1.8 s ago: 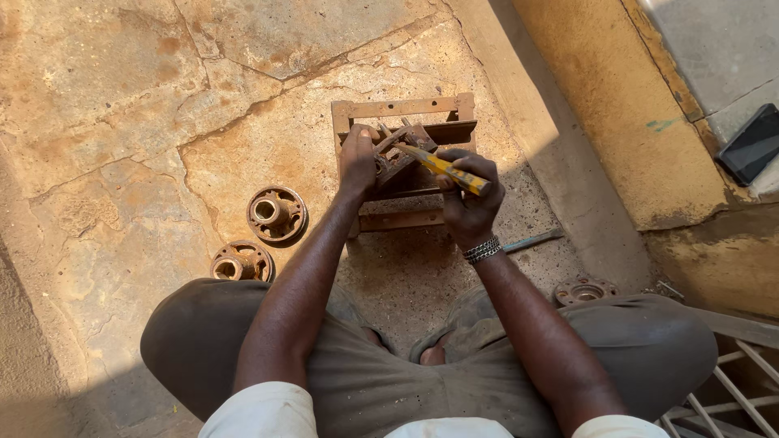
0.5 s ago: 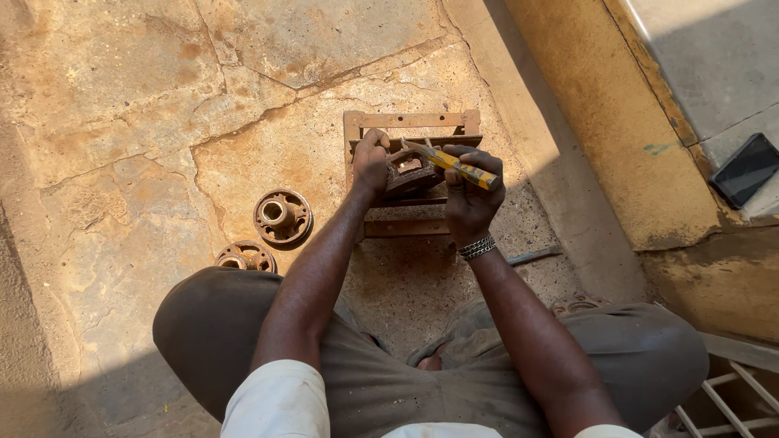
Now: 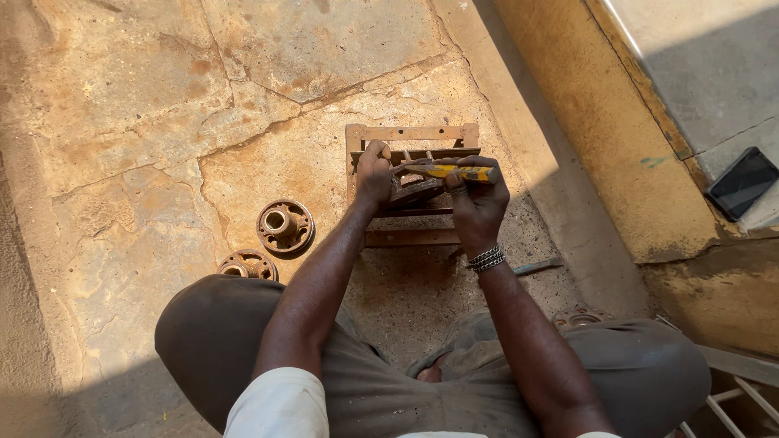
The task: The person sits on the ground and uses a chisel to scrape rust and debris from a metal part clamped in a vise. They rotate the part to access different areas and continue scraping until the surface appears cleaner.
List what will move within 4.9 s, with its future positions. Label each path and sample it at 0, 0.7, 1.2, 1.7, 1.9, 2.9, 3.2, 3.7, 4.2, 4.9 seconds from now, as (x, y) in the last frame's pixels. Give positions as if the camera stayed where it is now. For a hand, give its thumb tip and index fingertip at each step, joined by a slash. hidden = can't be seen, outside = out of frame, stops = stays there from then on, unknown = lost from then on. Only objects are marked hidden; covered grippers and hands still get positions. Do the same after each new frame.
yellow chisel: (448, 172) (436, 185) (433, 188) (447, 195) (468, 177) (438, 188) (467, 185) (433, 191) (455, 184) (447, 187)
left hand: (381, 162)/(384, 161) (377, 169)/(382, 169) (383, 158)/(393, 162) (393, 155)/(404, 175) (392, 156)/(403, 172) (388, 154)/(401, 174) (389, 153)/(401, 174) (387, 165)/(398, 161) stops
right hand: (448, 173)/(458, 162) (429, 189)/(436, 180) (431, 190)/(441, 180) (450, 193)/(458, 186) (487, 175)/(490, 172) (438, 187)/(449, 181) (457, 190)/(467, 182) (436, 188)/(440, 181) (446, 187)/(452, 180) (447, 184)/(451, 178)

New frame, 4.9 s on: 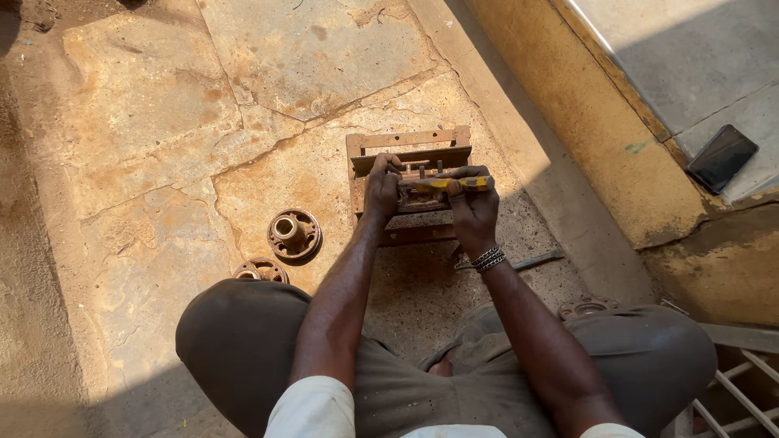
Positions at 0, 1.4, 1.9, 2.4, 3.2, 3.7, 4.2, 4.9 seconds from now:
yellow chisel: (447, 184) (441, 195) (456, 181) (464, 188) (453, 190) (472, 185) (451, 195) (454, 194)
left hand: (389, 168)/(396, 160) (388, 167)/(396, 166) (388, 163)/(396, 162) (390, 169)/(397, 166) (389, 164)/(398, 160) (387, 165)/(395, 161) (389, 161)/(396, 156) (416, 159)/(411, 171)
right hand: (447, 181)/(451, 175) (429, 190)/(437, 186) (454, 177)/(456, 176) (467, 194)/(467, 180) (452, 185)/(451, 180) (495, 183)/(475, 179) (441, 190)/(448, 185) (436, 188)/(447, 183)

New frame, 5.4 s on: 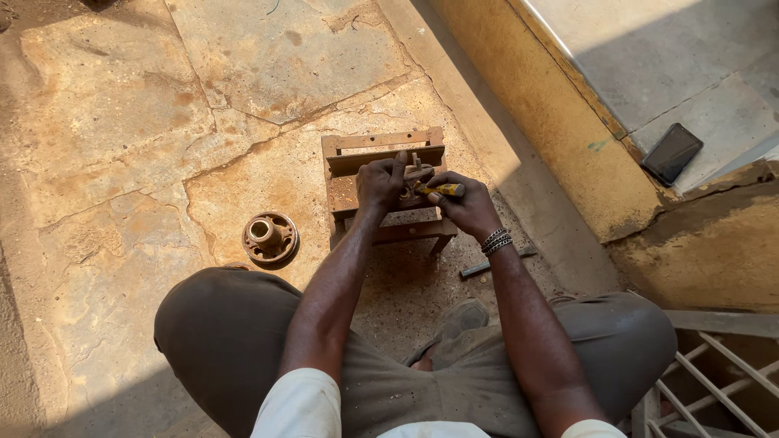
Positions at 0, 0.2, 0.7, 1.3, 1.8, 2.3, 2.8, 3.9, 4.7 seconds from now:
yellow chisel: (439, 190) (448, 175) (467, 166) (448, 176) (452, 174) (442, 180) (458, 178) (461, 171) (477, 165)
left hand: (404, 153)/(400, 180) (394, 147)/(387, 181) (394, 145)/(386, 181) (398, 143)/(395, 172) (398, 142)/(393, 177) (395, 139)/(388, 176) (405, 141)/(398, 175) (391, 137)/(388, 174) (396, 143)/(389, 179)
right hand: (428, 196)/(428, 185) (449, 173)/(448, 169) (469, 164)/(467, 163) (449, 165)/(452, 168) (451, 169)/(452, 167) (438, 175)/(443, 173) (461, 173)/(459, 172) (460, 172)/(467, 177) (468, 174)/(472, 176)

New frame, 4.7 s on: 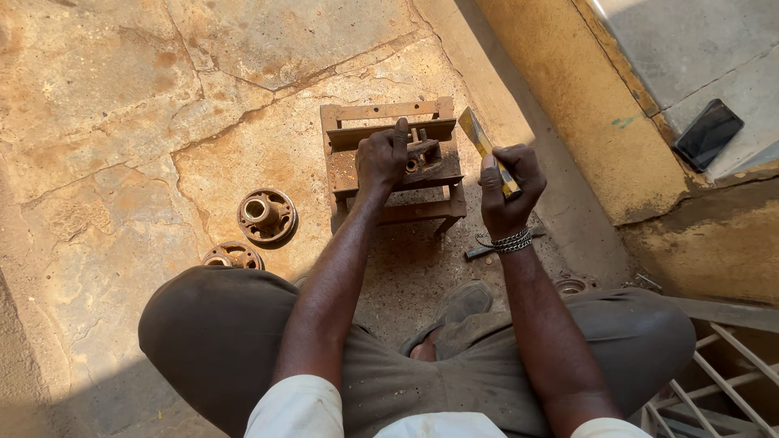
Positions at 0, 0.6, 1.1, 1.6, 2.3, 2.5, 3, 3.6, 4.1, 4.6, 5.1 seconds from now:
yellow chisel: (489, 155) (470, 163) (493, 161) (460, 178) (474, 157) (451, 174) (447, 178) (477, 159) (489, 158) (438, 177) (460, 165)
left hand: (399, 125)/(392, 164) (398, 122)/(389, 159) (388, 123)/(385, 160) (381, 119)/(379, 155) (383, 134)/(380, 161) (393, 132)/(390, 143) (424, 135)/(412, 150) (388, 129)/(390, 135) (389, 132)/(393, 143) stops
right hand: (480, 164)/(483, 165) (468, 160)/(469, 164) (495, 166)/(500, 163) (457, 169)/(462, 171) (482, 154)/(481, 161) (444, 163)/(450, 171) (441, 166)/(446, 174) (491, 143)/(485, 157) (498, 162)/(495, 165) (435, 173)/(440, 175) (451, 171)/(458, 172)

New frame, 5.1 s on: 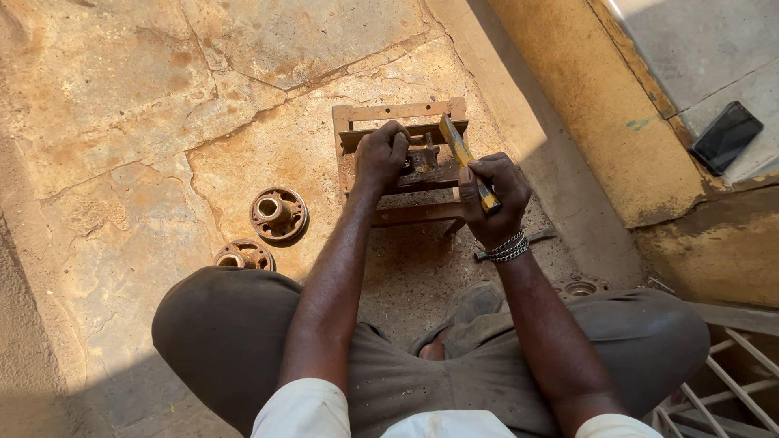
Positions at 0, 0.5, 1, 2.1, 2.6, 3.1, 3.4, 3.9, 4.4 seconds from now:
yellow chisel: (469, 164) (442, 184) (456, 178) (444, 173) (446, 183) (425, 188) (438, 172) (433, 179) (450, 173)
rusty metal part with bolts: (416, 161) (416, 170) (419, 168) (400, 171) (398, 171) (400, 171) (400, 168) (401, 176) (400, 168)
left hand: (400, 135)/(406, 143) (399, 143)/(404, 153) (402, 145)/(406, 152) (384, 147)/(393, 149) (375, 135)/(381, 125) stops
right hand: (459, 171)/(466, 172) (441, 185)/(451, 186) (450, 181)/(455, 186) (445, 184)/(449, 187) (447, 180)/(450, 187) (427, 180)/(432, 192) (445, 183)/(448, 183) (431, 172)/(433, 178) (454, 179)/(454, 178)

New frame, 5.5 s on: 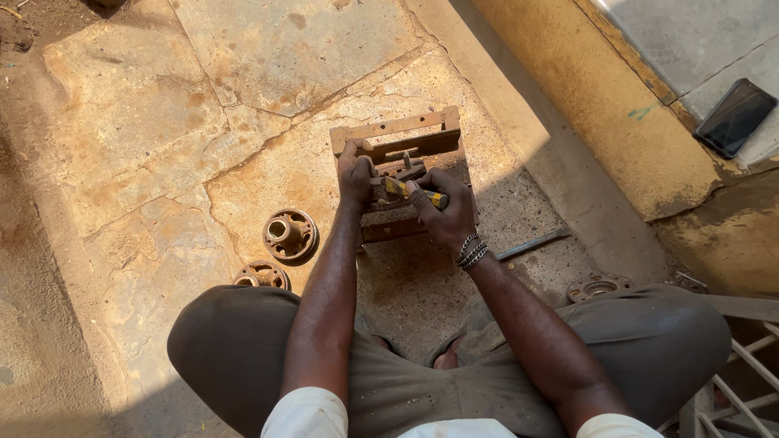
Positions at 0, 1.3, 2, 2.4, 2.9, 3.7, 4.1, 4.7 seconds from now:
yellow chisel: (415, 192) (417, 193) (417, 196) (423, 190) (414, 200) (426, 185) stops
right hand: (414, 184)/(417, 188) (410, 185)/(420, 187) (412, 183)/(424, 190) (416, 187)/(425, 190) (413, 198)/(420, 203) (419, 181)/(423, 183) (426, 187)/(429, 186) (430, 184)/(431, 189)

